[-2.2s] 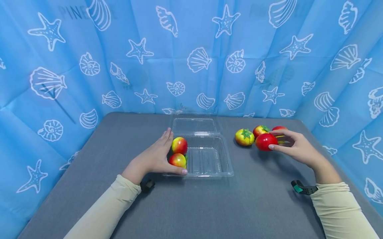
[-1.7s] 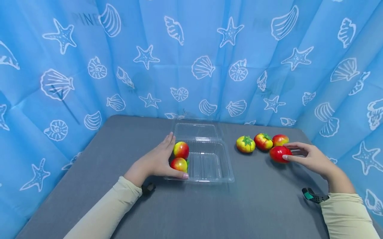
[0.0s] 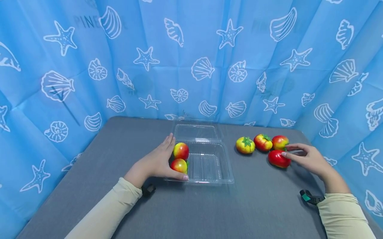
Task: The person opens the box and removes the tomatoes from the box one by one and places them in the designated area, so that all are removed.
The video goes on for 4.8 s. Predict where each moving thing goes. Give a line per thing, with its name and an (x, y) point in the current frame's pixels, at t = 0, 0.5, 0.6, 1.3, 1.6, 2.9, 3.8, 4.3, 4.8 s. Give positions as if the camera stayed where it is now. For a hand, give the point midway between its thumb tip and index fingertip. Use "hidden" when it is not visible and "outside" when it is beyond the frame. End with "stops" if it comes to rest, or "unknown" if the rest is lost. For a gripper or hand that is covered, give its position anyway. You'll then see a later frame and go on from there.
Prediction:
red and yellow tomato: (179, 167) (179, 167) (179, 167) (179, 167) (179, 167) (179, 167) (186, 167) (186, 168) (191, 162)
right hand: (288, 150) (279, 144) (275, 144) (241, 152) (228, 156) (191, 168) (193, 168) (193, 167) (199, 160)

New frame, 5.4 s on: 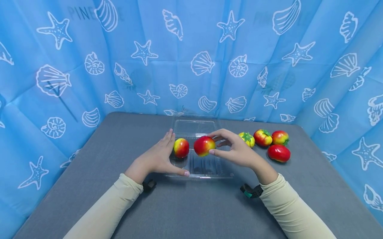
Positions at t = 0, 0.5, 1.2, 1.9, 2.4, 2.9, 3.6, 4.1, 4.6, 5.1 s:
red and yellow tomato: (205, 146) (216, 138) (233, 130) (249, 131) (252, 137) (252, 143) (249, 149) (248, 152) stops
right hand: (213, 145) (225, 137) (243, 128) (257, 128) (260, 134) (259, 139) (255, 144) (253, 146) stops

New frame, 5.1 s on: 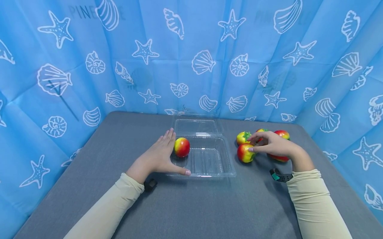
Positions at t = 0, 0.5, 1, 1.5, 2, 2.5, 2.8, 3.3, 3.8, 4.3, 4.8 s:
red and yellow tomato: (246, 153) (237, 162) stops
right hand: (253, 146) (253, 145) (252, 145) (251, 144) (245, 144) (238, 146) (236, 146) (232, 148) (229, 147) (225, 148) (220, 150)

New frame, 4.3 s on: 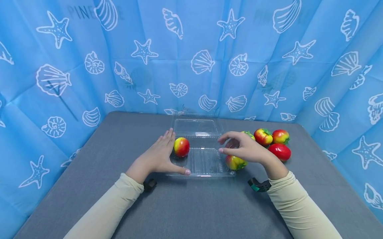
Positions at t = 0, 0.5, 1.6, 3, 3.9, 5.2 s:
right hand: (224, 147) (219, 149) (212, 154) (210, 156) (209, 155) (183, 146)

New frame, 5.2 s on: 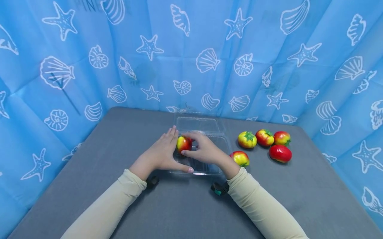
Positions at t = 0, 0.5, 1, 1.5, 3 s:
red and yellow tomato: (184, 145) (187, 144) (198, 136) (231, 133) hidden
right hand: (186, 144) (190, 141) (203, 133) (239, 130) unknown

